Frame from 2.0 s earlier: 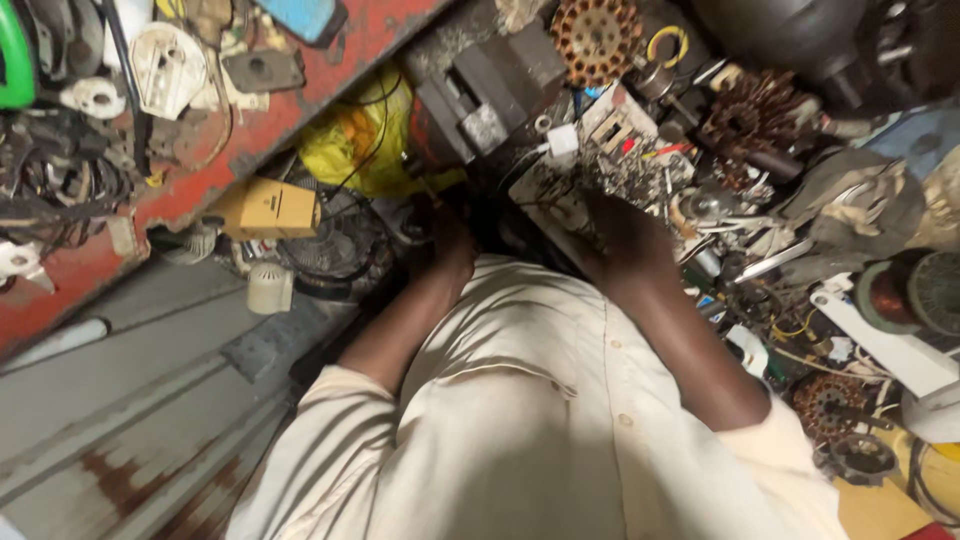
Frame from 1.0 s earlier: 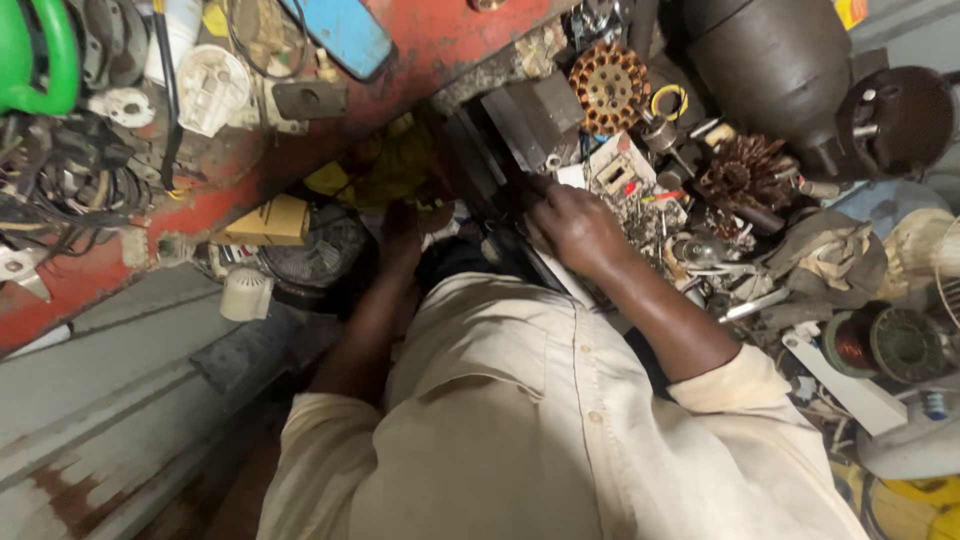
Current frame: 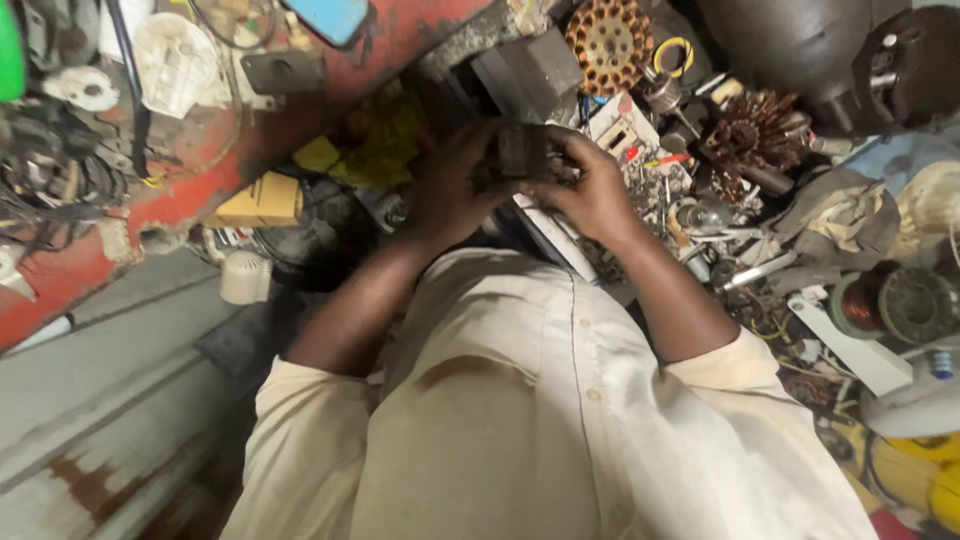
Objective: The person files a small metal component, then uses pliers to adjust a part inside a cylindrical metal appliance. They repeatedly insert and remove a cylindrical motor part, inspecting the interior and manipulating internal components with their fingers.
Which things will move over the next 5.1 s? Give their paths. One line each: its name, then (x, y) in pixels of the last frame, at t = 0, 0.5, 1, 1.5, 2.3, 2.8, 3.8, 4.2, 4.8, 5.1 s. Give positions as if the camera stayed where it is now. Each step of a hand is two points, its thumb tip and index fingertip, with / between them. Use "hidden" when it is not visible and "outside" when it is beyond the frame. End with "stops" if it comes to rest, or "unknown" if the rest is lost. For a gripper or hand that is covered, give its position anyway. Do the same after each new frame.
steel mixer jar with white handle: hidden (746, 394) (746, 394) (728, 397) (719, 301) (580, 266) (401, 190) (453, 191) (519, 124) (525, 124)
small grey metal block: (534, 152) (507, 121) (505, 114) (530, 124) (530, 124) (530, 124) (530, 124) (530, 124) hidden hidden
small grey metal block: (511, 152) (490, 123) (456, 97) (509, 120) (509, 120) (509, 120) (509, 120) (509, 120) hidden hidden
thin metal shaft: hidden (651, 217) hidden hidden hidden hidden (668, 268) (641, 253) (628, 259) (625, 251)
left hand: (519, 188)/(507, 131) (510, 156)/(498, 95) (481, 142)/(461, 87) (544, 234)/(546, 201) (595, 214)/(625, 245) (517, 220)/(572, 209) (404, 246)/(296, 162) (480, 238)/(386, 153) (546, 161)/(495, 71) (551, 157)/(500, 72)
right hand: (532, 190)/(552, 135) (634, 232)/(671, 185) (761, 386)/(808, 380) (724, 408)/(722, 404) (721, 318)/(724, 291) (638, 292)/(651, 240) (664, 276)/(685, 238) (642, 261)/(659, 224) (632, 271)/(649, 234) (632, 269)/(649, 229)

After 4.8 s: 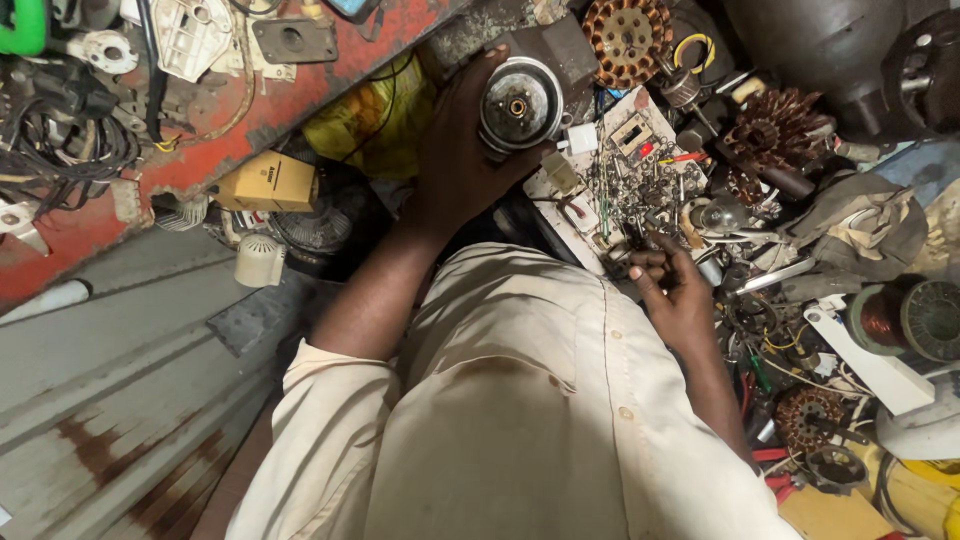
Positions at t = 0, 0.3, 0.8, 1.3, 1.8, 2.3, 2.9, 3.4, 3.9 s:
steel mixer jar with white handle: (519, 106) (524, 108) (507, 109) (491, 102) (511, 106) (516, 110) (523, 106) (520, 108) (515, 126)
thin metal shaft: (633, 261) (630, 252) (699, 300) (663, 245) (638, 221) (681, 206) (523, 101) (515, 104) (521, 97)
left hand: (548, 149)/(499, 54) (553, 146)/(505, 56) (542, 144)/(489, 60) (517, 151)/(463, 58) (524, 153)/(467, 67) (547, 161)/(489, 54) (547, 151)/(487, 47) (546, 150)/(489, 44) (510, 109)/(511, 79)
right hand: (636, 273)/(655, 236) (636, 270)/(656, 230) (723, 300)/(752, 273) (652, 258)/(655, 253) (638, 232)/(642, 229) (680, 210)/(697, 182) (528, 97)/(537, 77) (522, 100)/(525, 82) (527, 97)/(531, 82)

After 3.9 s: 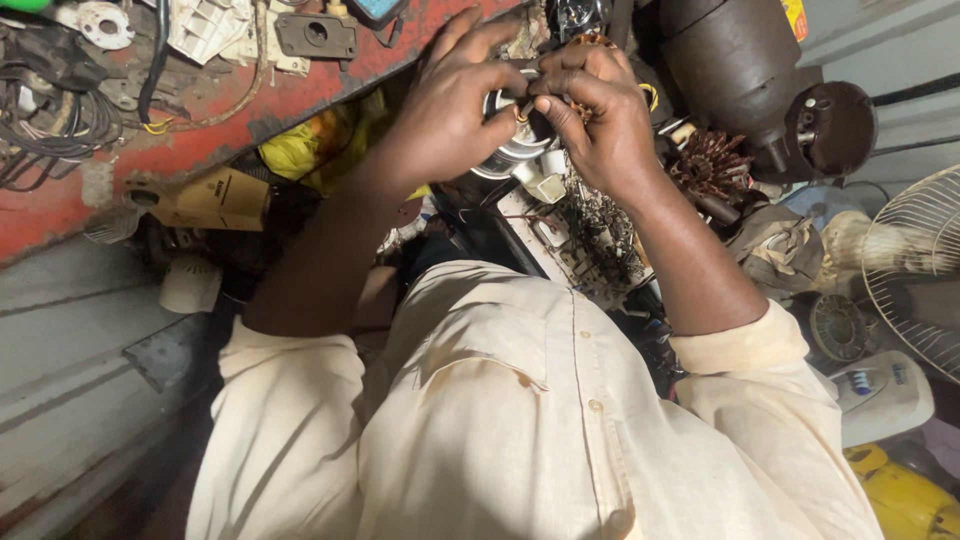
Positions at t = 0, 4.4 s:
right hand: (536, 104)/(541, 90) (714, 508)/(727, 513)

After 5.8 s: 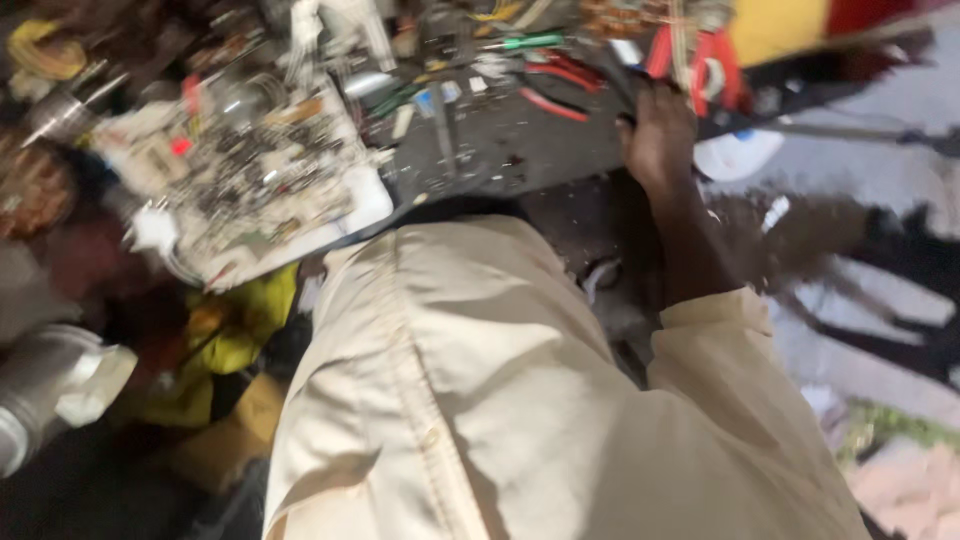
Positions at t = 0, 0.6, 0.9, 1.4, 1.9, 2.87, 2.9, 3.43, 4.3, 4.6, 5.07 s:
steel mixer jar with white handle: hidden (6, 414) (20, 400) (67, 382) (73, 371) (46, 382) (45, 384) (52, 390) (49, 383) (34, 418) outside
small hammer with dark grip: (619, 83) (521, 147) (126, 238) outside outside outside outside outside outside outside outside
right hand: (646, 102)/(664, 76) (504, 192)/(496, 148) (207, 311)/(152, 268) outside outside outside outside outside outside outside outside

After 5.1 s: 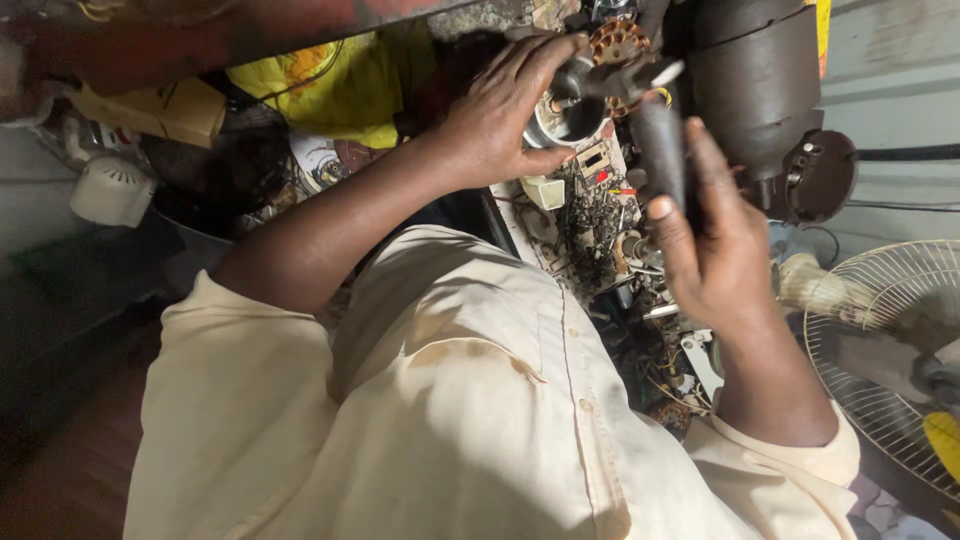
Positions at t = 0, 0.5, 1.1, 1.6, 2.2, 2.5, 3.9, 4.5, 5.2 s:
steel mixer jar with white handle: (561, 112) (562, 108) (564, 111) (561, 108) (562, 112) (565, 110) (560, 112) (564, 97) (580, 52)
thin metal shaft: (564, 104) (564, 104) (564, 104) (564, 104) (564, 104) (564, 104) (561, 105) (561, 93) (557, 1)
small hammer with dark grip: (657, 135) (682, 134) (642, 143) (672, 133) (632, 145) (662, 141) (607, 340) (592, 337) (593, 344)
left hand: (567, 157)/(572, 31) (566, 156)/(567, 37) (565, 156)/(569, 36) (566, 154)/(562, 34) (568, 158)/(568, 40) (568, 162)/(566, 41) (550, 156)/(565, 43) (559, 136)/(557, 20) (587, 102)/outside
right hand: (661, 203)/(698, 130) (667, 200)/(708, 124) (648, 198)/(688, 124) (664, 197)/(709, 119) (636, 196)/(671, 123) (652, 196)/(704, 124) (602, 360)/(629, 345) (584, 358)/(609, 341) (639, 323)/(662, 313)

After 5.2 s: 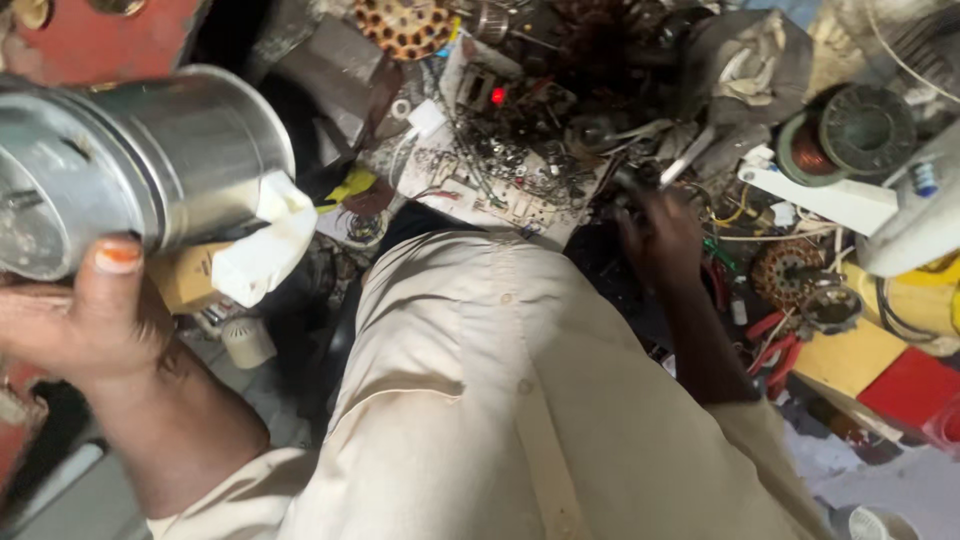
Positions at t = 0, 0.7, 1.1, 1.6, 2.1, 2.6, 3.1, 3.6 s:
steel mixer jar with white handle: (135, 172) (298, 215) (284, 220) (323, 201) (361, 170) (464, 162) (506, 158) (431, 164)
thin metal shaft: (18, 199) (235, 223) (217, 228) (264, 207) (306, 170) (417, 147) (472, 152) (385, 163)
large steel hammer: hidden hidden hidden hidden (790, 71) (845, 293) (809, 274) (797, 229)
dark copper-wound motor stator: (615, 30) (615, 30) (568, 20) (586, 28) (475, 87) stops
left hand: (122, 244)/(21, 164) (305, 264)/(144, 180) (276, 247)/(155, 170) (321, 252)/(191, 161) (392, 214)/(288, 102) (478, 208)/(410, 81) (508, 219)/(445, 73) (432, 229)/(327, 101)
right hand: (619, 215)/(635, 189) (622, 61)/(624, 56) (625, 52)/(631, 44) (657, 81)/(668, 73) (808, 163)/(850, 140) (813, 338)/(846, 340) (767, 310)/(782, 319) (725, 236)/(760, 232)

